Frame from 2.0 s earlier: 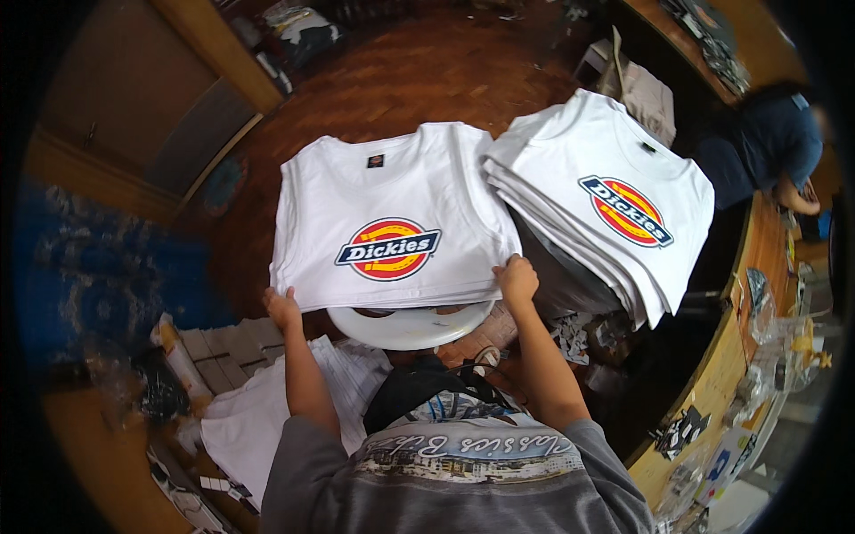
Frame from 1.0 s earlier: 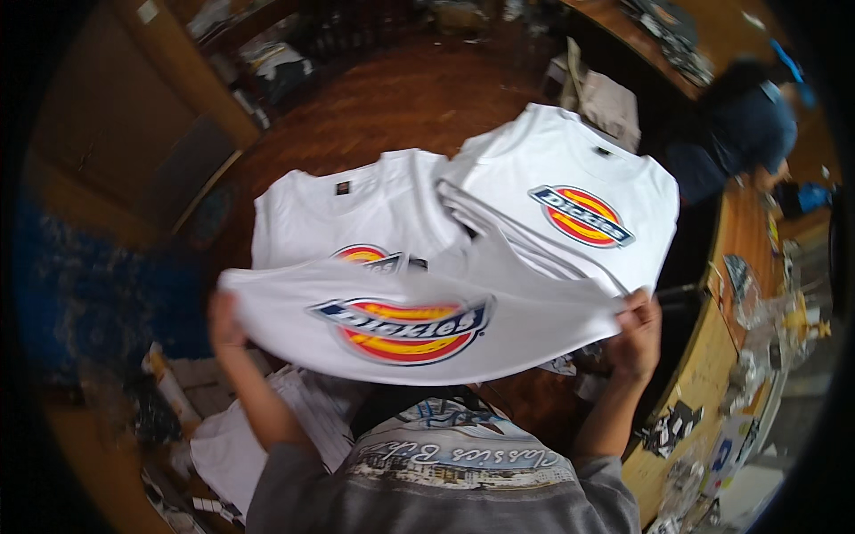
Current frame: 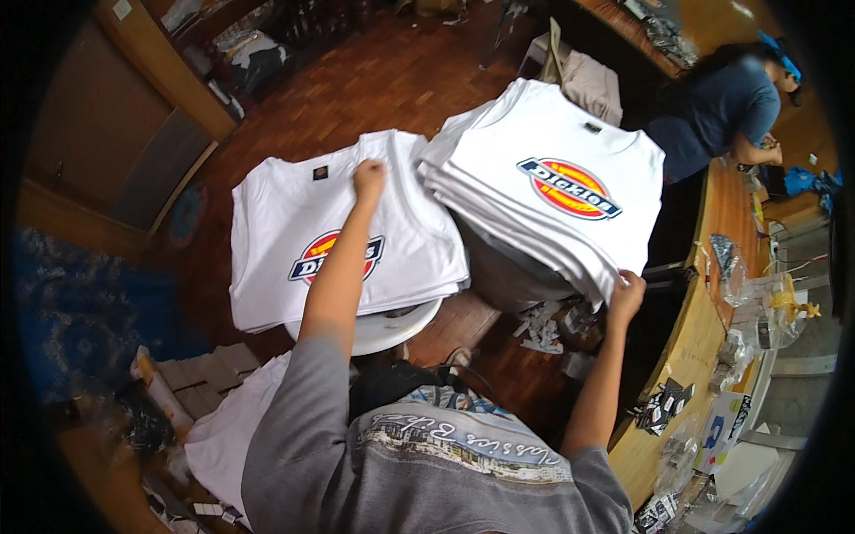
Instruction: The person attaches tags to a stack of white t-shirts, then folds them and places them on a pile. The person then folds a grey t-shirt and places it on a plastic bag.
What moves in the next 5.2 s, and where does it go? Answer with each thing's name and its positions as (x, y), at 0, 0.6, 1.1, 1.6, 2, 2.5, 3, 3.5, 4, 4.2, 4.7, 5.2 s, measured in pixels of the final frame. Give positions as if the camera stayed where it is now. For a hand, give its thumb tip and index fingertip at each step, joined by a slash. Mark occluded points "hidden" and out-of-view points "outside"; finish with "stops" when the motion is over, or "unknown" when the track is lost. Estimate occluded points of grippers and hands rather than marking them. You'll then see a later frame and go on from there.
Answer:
white Dickies shirt: (327, 234) (334, 238) (320, 271) (540, 149) (592, 127) (559, 173) (559, 173) hidden hidden hidden hidden hidden
white Dickies shirt: hidden hidden (305, 175) (305, 175) (305, 175) (336, 232) (327, 265) (537, 132) (574, 159) (565, 167) stops
white Dickies shirt: hidden hidden hidden hidden hidden hidden (308, 171) (308, 171) (308, 171) (308, 171) (329, 245) (389, 285)
left hand: (378, 167)/(380, 168) (250, 314)/(238, 316) (165, 326)/(173, 320) outside (455, 77)/(456, 81) (254, 310)/(239, 310) (209, 312)/(206, 310) outside (436, 128)/(438, 122) (312, 223)/(313, 212) (255, 321)/(246, 325) (170, 181)/(175, 156)
right hand: (622, 277)/(625, 272) (457, 268)/(466, 266) (522, 289)/(527, 295) (793, 190)/(791, 175) (718, 257)/(714, 255) (465, 271)/(477, 273) (507, 299)/(503, 304) (780, 188)/(765, 170) (673, 285)/(670, 288) (563, 285)/(564, 283) (461, 272)/(472, 274) (688, 274)/(695, 243)

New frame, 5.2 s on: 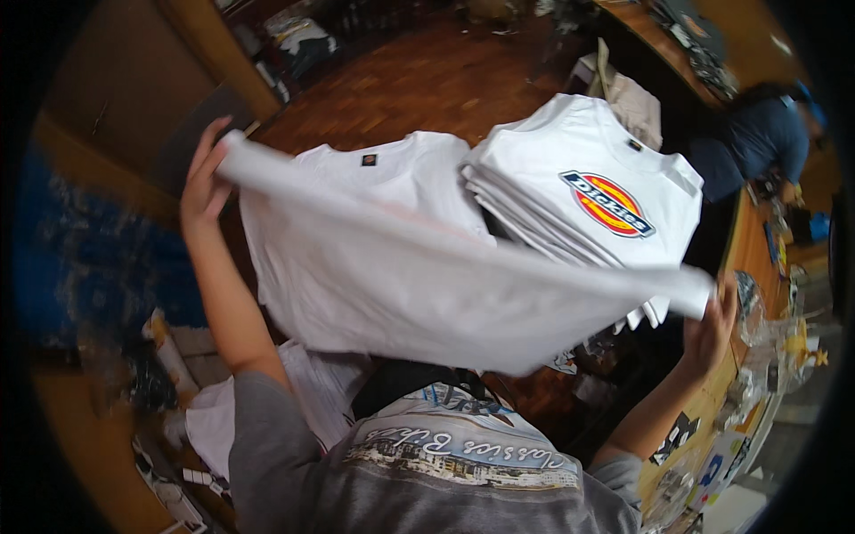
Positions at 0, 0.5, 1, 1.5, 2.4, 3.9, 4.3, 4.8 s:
white Dickies shirt: (434, 274) (663, 106) (595, 187) (595, 187) (595, 187) hidden hidden hidden
white Dickies shirt: (387, 180) (387, 180) (387, 180) (369, 225) (687, 119) (603, 201) stops
white Dickies shirt: hidden hidden hidden hidden (415, 228) (372, 228) (360, 290) (660, 117)
left hand: (223, 145)/(231, 122) (522, 42)/(526, 37) (306, 261)/(297, 253) (276, 289)/(265, 290) outside (288, 296)/(278, 298) (175, 271)/(170, 261) outside
right hand: (712, 299)/(722, 271) (801, 259)/(800, 246) (516, 279)/(518, 276) (486, 277)/(501, 278) (828, 268)/(826, 261) (500, 268)/(507, 268) (597, 313)/(613, 306) unknown

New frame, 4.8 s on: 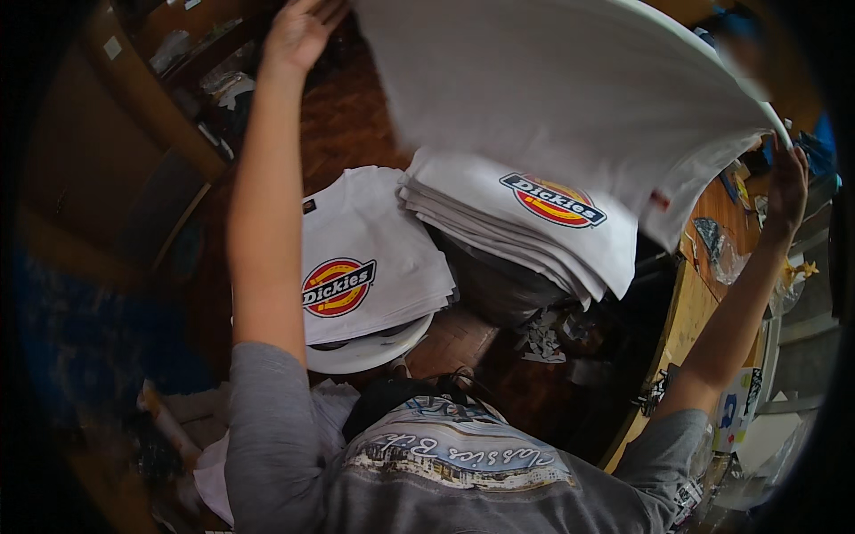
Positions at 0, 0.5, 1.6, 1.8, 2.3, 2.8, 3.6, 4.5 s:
white Dickies shirt: (561, 93) (538, 175) (538, 175) hidden hidden hidden hidden hidden
white Dickies shirt: (345, 256) (345, 256) (376, 303) (497, 164) (544, 166) (526, 177) (526, 177) hidden
white Dickies shirt: hidden hidden (343, 195) (343, 195) (343, 195) (322, 269) (336, 314) (545, 172)
left hand: outside (369, 193)/(370, 187) (151, 208)/(166, 196) (271, 36)/(289, 32) (410, 153)/(408, 157) (252, 351)/(241, 351) (131, 254)/(144, 241) (330, 230)/(330, 228)
right hand: (787, 154)/(786, 144) (617, 286)/(620, 279) (675, 226)/(675, 204) (753, 158)/(750, 140) (663, 274)/(662, 268) (446, 289)/(455, 287) (645, 231)/(654, 218) (558, 286)/(562, 280)

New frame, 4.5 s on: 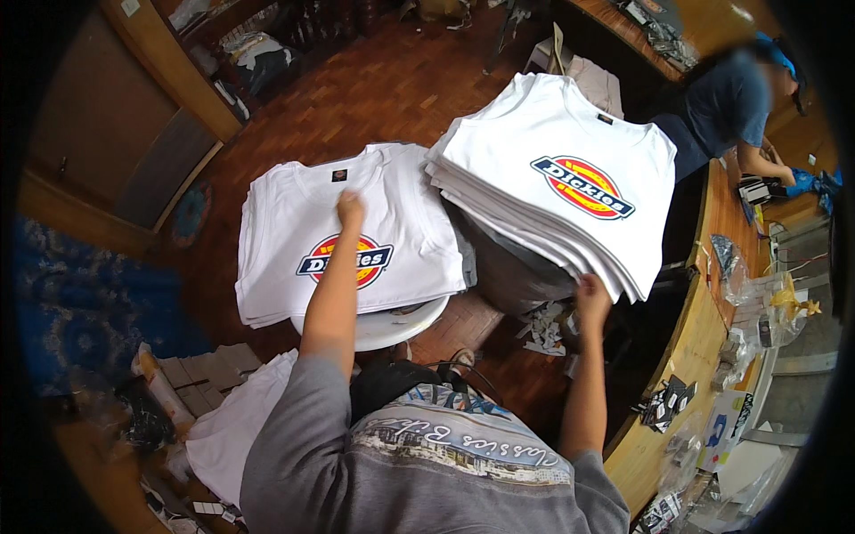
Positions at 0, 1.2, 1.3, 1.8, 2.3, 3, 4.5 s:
white Dickies shirt: (354, 234) (443, 252) (517, 167) (589, 158) (560, 173) (560, 173) hidden
white Dickies shirt: hidden hidden (321, 279) (321, 279) (318, 240) (314, 242) (617, 160)
left hand: (344, 199)/(344, 197) (225, 73)/(247, 74) outside (434, 133)/(436, 136) (256, 311)/(245, 308) (260, 313)/(248, 315) (444, 127)/(448, 121)
right hand: (574, 280)/(579, 275) (725, 195)/(726, 185) (772, 176)/(772, 167) (679, 281)/(677, 281) (444, 279)/(459, 278) (445, 266)/(450, 264) (679, 276)/(679, 274)

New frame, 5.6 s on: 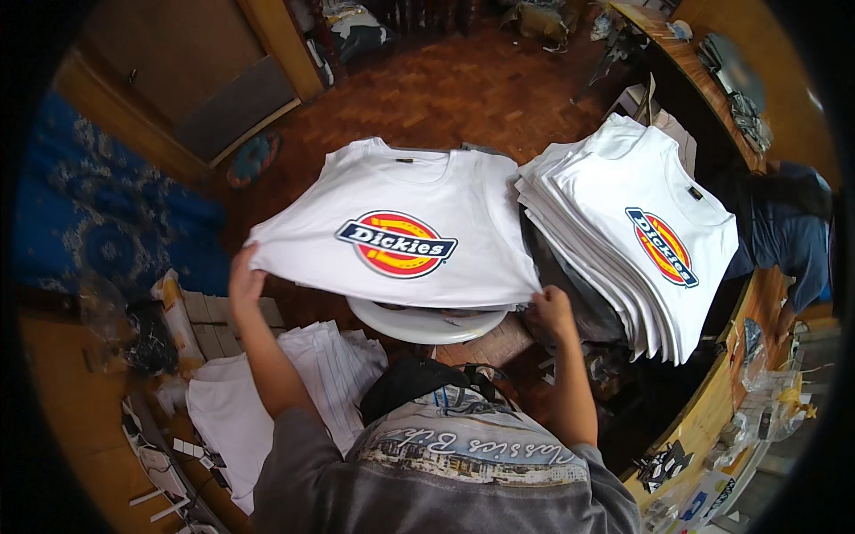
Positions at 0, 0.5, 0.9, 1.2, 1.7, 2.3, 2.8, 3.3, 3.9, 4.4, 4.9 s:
white Dickies shirt: (398, 227) (563, 238) (700, 168) (646, 216) (646, 216) (646, 216) (646, 216) hidden hidden hidden hidden
white Dickies shirt: hidden hidden (463, 251) (463, 251) (401, 235) (498, 295) (750, 165) (641, 224) stops
white Dickies shirt: hidden hidden hidden hidden hidden (436, 196) (436, 196) (436, 196) (408, 227) (402, 227) (464, 350)
left hand: (251, 248)/(259, 243) (380, 2)/(404, 6) (586, 61)/(591, 70) (420, 184)/(421, 180) (299, 276)/(297, 283) (188, 134)/(211, 122) (604, 12)/(615, 24) (364, 211)/(364, 204) (297, 274)/(289, 277) (304, 268)/(303, 277) (266, 271)/(274, 267)
right hand: (533, 297)/(539, 300) (790, 272)/(792, 254) (792, 336)/(793, 326) (627, 320)/(631, 313) (504, 302)/(516, 298) (724, 338)/(731, 326) unknown

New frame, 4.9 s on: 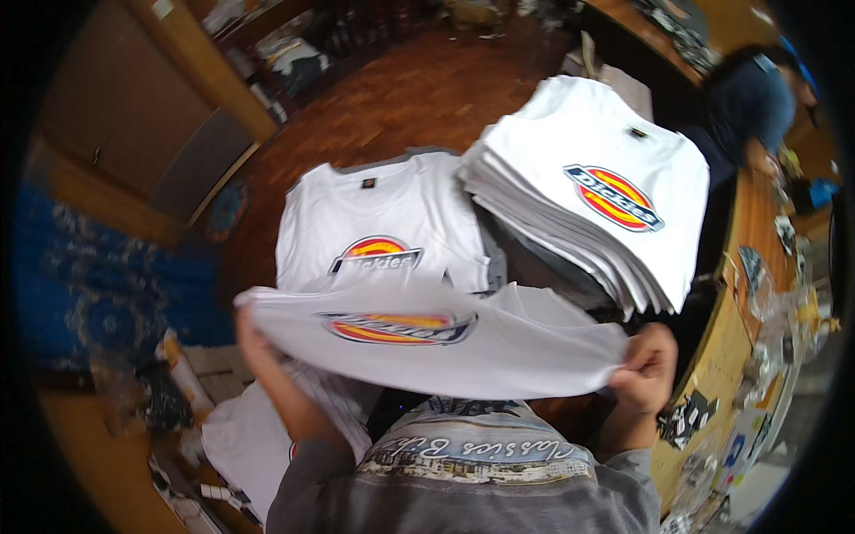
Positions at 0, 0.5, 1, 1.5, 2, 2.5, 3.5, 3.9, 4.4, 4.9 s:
white Dickies shirt: (421, 336) (638, 104) (615, 179) (608, 191) (608, 191) (608, 191) hidden hidden hidden hidden
white Dickies shirt: (377, 230) (377, 230) (377, 230) (375, 236) (346, 280) (627, 98) (611, 175) (611, 175) (611, 175) hidden
stack of grey Dickies shirts: hidden hidden hidden hidden (390, 220) (390, 220) (380, 234) (349, 209) (302, 188) (288, 206)
white plastic chair: (408, 328) (408, 328) (408, 328) (408, 328) (408, 328) (408, 328) (395, 326) (314, 284) (233, 225) (213, 219)
left hand: (251, 299)/(258, 294) outside (444, 152)/(439, 143) (288, 296)/(285, 304) (202, 295)/(211, 288) outside (357, 318)/(340, 317) (291, 265)/(280, 260) (237, 306)/(222, 303) (385, 476)/(368, 488)

